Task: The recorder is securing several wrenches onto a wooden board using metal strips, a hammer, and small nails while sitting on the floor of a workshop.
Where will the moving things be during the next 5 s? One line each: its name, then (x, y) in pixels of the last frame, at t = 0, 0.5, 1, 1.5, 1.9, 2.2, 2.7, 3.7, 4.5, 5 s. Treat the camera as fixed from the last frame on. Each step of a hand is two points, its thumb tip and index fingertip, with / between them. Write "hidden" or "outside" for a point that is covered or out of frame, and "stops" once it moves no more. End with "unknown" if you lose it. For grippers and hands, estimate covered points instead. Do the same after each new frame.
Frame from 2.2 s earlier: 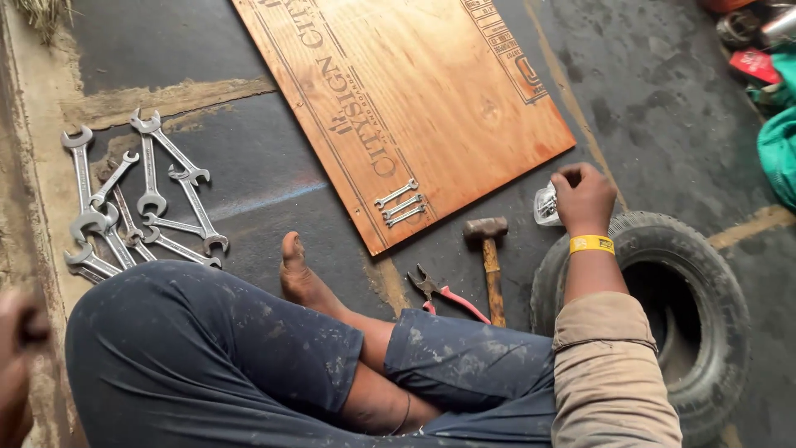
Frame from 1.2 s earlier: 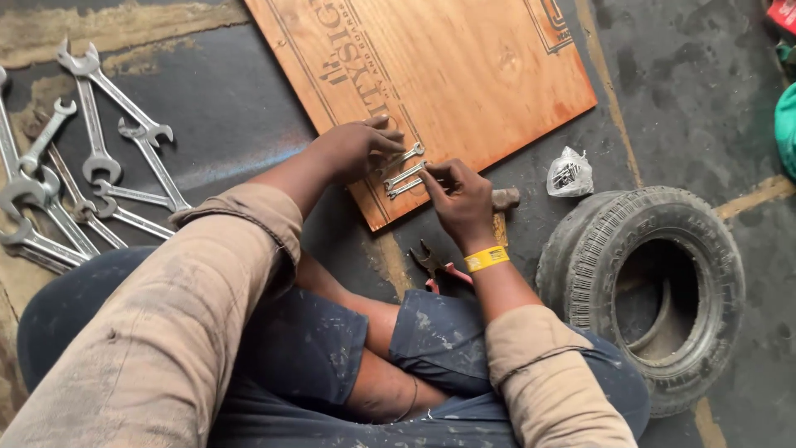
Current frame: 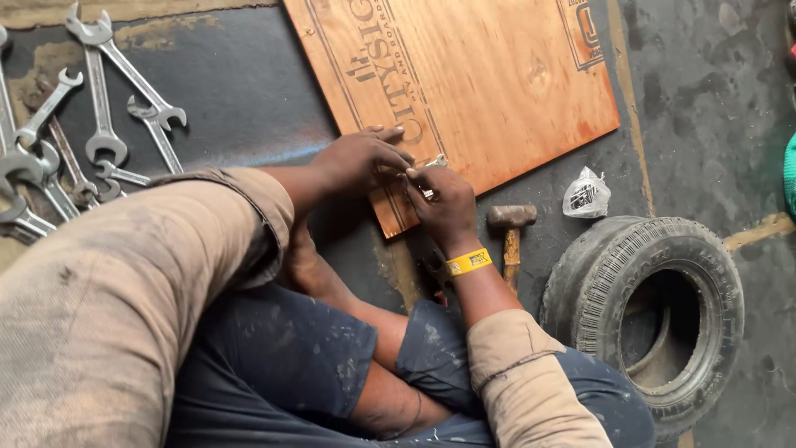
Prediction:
wooden-handled hammer: (511, 234) (511, 234) (515, 232) (526, 195) (452, 196) (432, 201) (449, 188) (460, 189) (507, 209) (501, 189)
left hand: (395, 181)/(410, 173) (400, 180)/(413, 170) (403, 186)/(401, 186) (398, 189)/(403, 186) (393, 188)/(400, 185) (386, 186)/(401, 181) (375, 175)/(396, 150) (380, 127)/(360, 136) (390, 139)/(370, 145) (398, 147)/(371, 142)
right hand: (406, 183)/(413, 175) (420, 181)/(427, 166) (489, 250)/(532, 238) (507, 227)/(512, 225) (449, 231)/(454, 226) (443, 230)/(449, 233) (448, 215)/(452, 215) (459, 213)/(461, 223) (478, 234)/(481, 225) (492, 214)/(493, 220)

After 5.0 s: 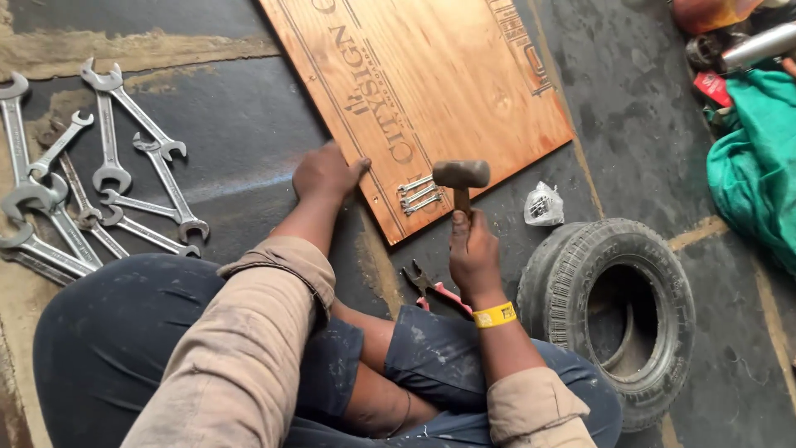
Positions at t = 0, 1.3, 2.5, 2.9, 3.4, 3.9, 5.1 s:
wooden-handled hammer: (461, 188) (483, 191) (455, 240) (455, 242) (441, 274) (432, 277) (444, 295)
small silver wrench: (417, 183) (417, 183) (446, 185) (439, 187) (439, 182) (438, 175) (432, 185)
left hand: (371, 164)/(346, 162) (382, 190)/(390, 169) (393, 189)/(397, 187) (388, 183)/(409, 183) (386, 196)/(417, 191) (390, 196)/(414, 177) (390, 207)/(419, 185)
right hand: (457, 212)/(459, 220) (475, 222)/(477, 221) (460, 257)/(472, 260) (461, 260)/(472, 263) (451, 298)/(461, 276) (447, 298)/(454, 278) (549, 211)/(553, 204)

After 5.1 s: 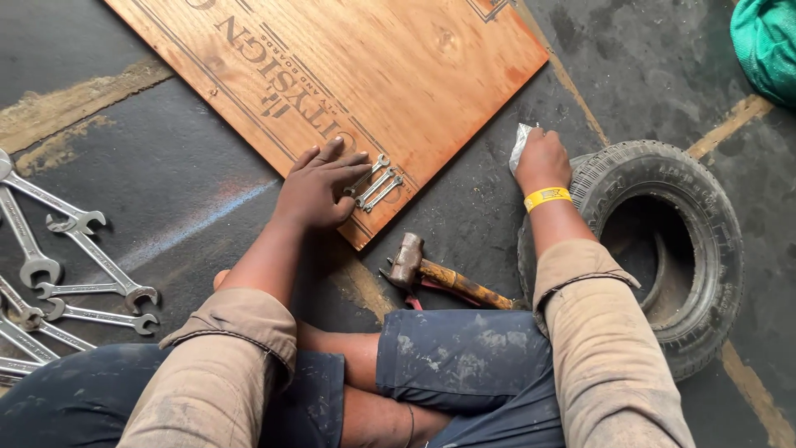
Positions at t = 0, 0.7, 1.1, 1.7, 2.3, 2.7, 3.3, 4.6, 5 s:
wooden-handled hammer: (432, 271) (432, 271) (432, 271) (432, 271) (432, 271) (432, 271) (432, 271) (430, 149) (427, 155)
small silver wrench: (372, 169) (372, 167) (366, 179) (364, 169) (348, 174) stops
small nail: hidden hidden (450, 159) (390, 138) (372, 151) (371, 147) (377, 153) hidden hidden
left hand: (345, 199)/(370, 167) (346, 201)/(371, 173) (364, 191)/(370, 179) (362, 181)/(365, 175) (375, 164)/(378, 149) (378, 163)/(380, 147) (381, 157)/(382, 152) stops
right hand: (532, 150)/(535, 141) (534, 143)/(533, 137) (468, 152)/(458, 141) (394, 149)/(395, 134) (384, 161)/(386, 149) (386, 156)/(385, 146) (435, 177)/(440, 163) (428, 181)/(431, 178) (427, 186)/(431, 175)

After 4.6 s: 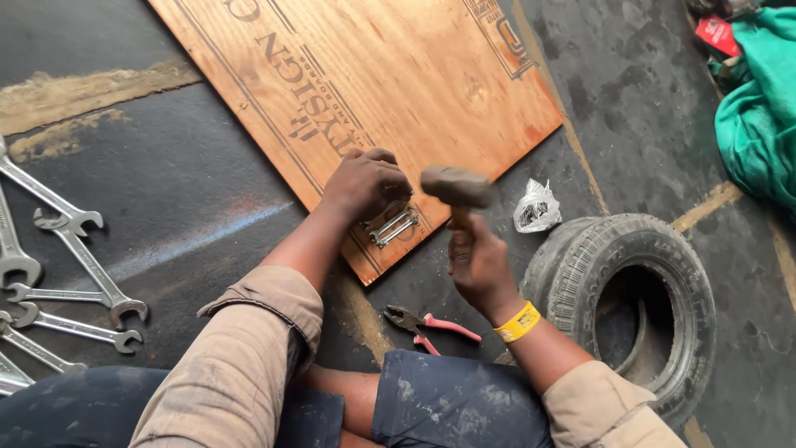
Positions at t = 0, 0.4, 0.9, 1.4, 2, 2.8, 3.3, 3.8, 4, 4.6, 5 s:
wooden-handled hammer: (459, 202) (455, 207) (448, 201) (473, 195) (451, 198) (508, 188) (490, 236) (486, 223) (443, 241) (482, 221) (468, 244)
left hand: (400, 197)/(404, 196) (399, 198)/(403, 195) (372, 178)/(392, 167) (365, 175)/(385, 146) (379, 179)/(389, 140) (384, 164)/(374, 125) (329, 205)/(294, 204) (364, 243)/(320, 236) stops
right hand: (453, 231)/(452, 227) (450, 236)/(453, 224) (452, 225)/(456, 219) (468, 223)/(465, 215) (454, 218)/(457, 210) (490, 213)/(492, 207) (475, 223)/(477, 224) (456, 220)/(456, 215) (449, 225)/(453, 212) (460, 212)/(462, 206) (451, 208)/(454, 204)

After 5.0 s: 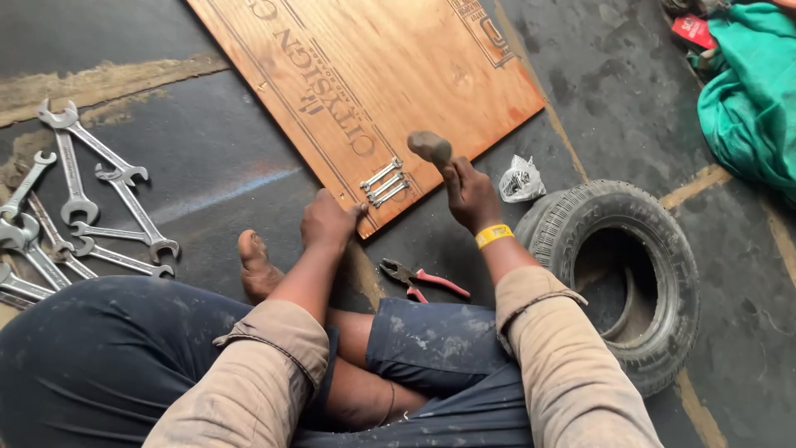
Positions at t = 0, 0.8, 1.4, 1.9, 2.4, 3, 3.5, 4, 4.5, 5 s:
wooden-handled hammer: (437, 158) (434, 160) (521, 156) (488, 176) (502, 199) (502, 199) (482, 193) (482, 212) (466, 233) (466, 233)
printed plywood board: (371, 97) (369, 89) (401, 72) (446, 69) (424, 50) (376, 56) (384, 58) (374, 42) (355, 32) (334, 34)
small silver wrench: (381, 174) (381, 174) (381, 174) (381, 174) (381, 174) (381, 174) (381, 174) (381, 174) (382, 138) (379, 138)
left hand: (365, 205)/(333, 202) (367, 201)/(331, 201) (367, 131)/(366, 148) (388, 71)/(397, 101) (375, 109)/(376, 142) (346, 147)/(344, 181) (347, 159)/(346, 185) (332, 142)/(338, 151) (322, 135)/(332, 145) (324, 139)/(334, 152)
right hand: (443, 167)/(447, 166) (440, 167)/(445, 173) (514, 162)/(510, 178) (482, 187)/(495, 182) (400, 183)/(408, 158) (434, 206)/(433, 194) (461, 200)/(490, 188) (464, 228)/(476, 224) (405, 142)/(402, 119) (383, 150)/(384, 132)

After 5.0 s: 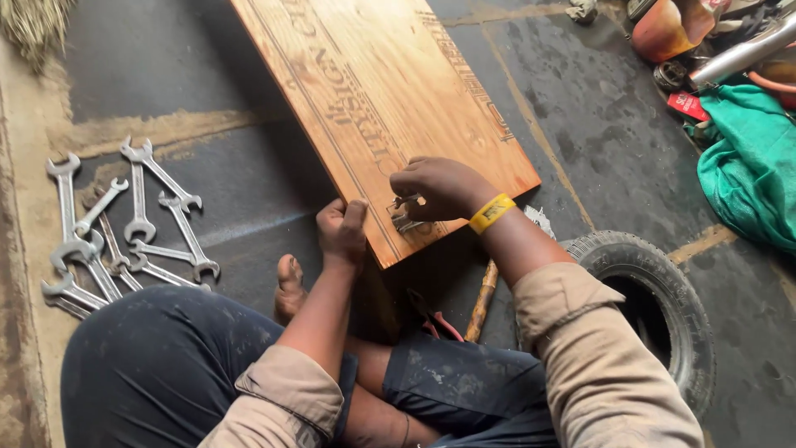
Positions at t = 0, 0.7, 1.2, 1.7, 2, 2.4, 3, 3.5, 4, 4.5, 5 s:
printed plywood board: (379, 122) (380, 132) (382, 142) (386, 145) (385, 151) (387, 153) (389, 151) (396, 147) (403, 153) (404, 148) (399, 142)
small silver wrench: (404, 200) (400, 200) (403, 185) (401, 205) (409, 201) (408, 211) (408, 222) stops
left hand: (361, 200)/(368, 211) (362, 204)/(370, 212) (365, 206)/(373, 216) (366, 207)/(373, 219) (365, 209)/(373, 220) (365, 211)/(373, 222) (366, 212)/(367, 234) (368, 220)/(360, 245) (372, 223)/(355, 244) (375, 228)/(357, 248) (378, 235)/(359, 247)
right hand: (410, 210)/(412, 195) (406, 197)/(403, 195) (407, 187)/(405, 190) (408, 200)/(405, 204) (415, 198)/(404, 200) (411, 205)/(403, 208) (463, 187)/(463, 169) (452, 238)/(446, 245) (448, 231)/(448, 248) (446, 230)/(448, 249) (448, 243)/(451, 254)

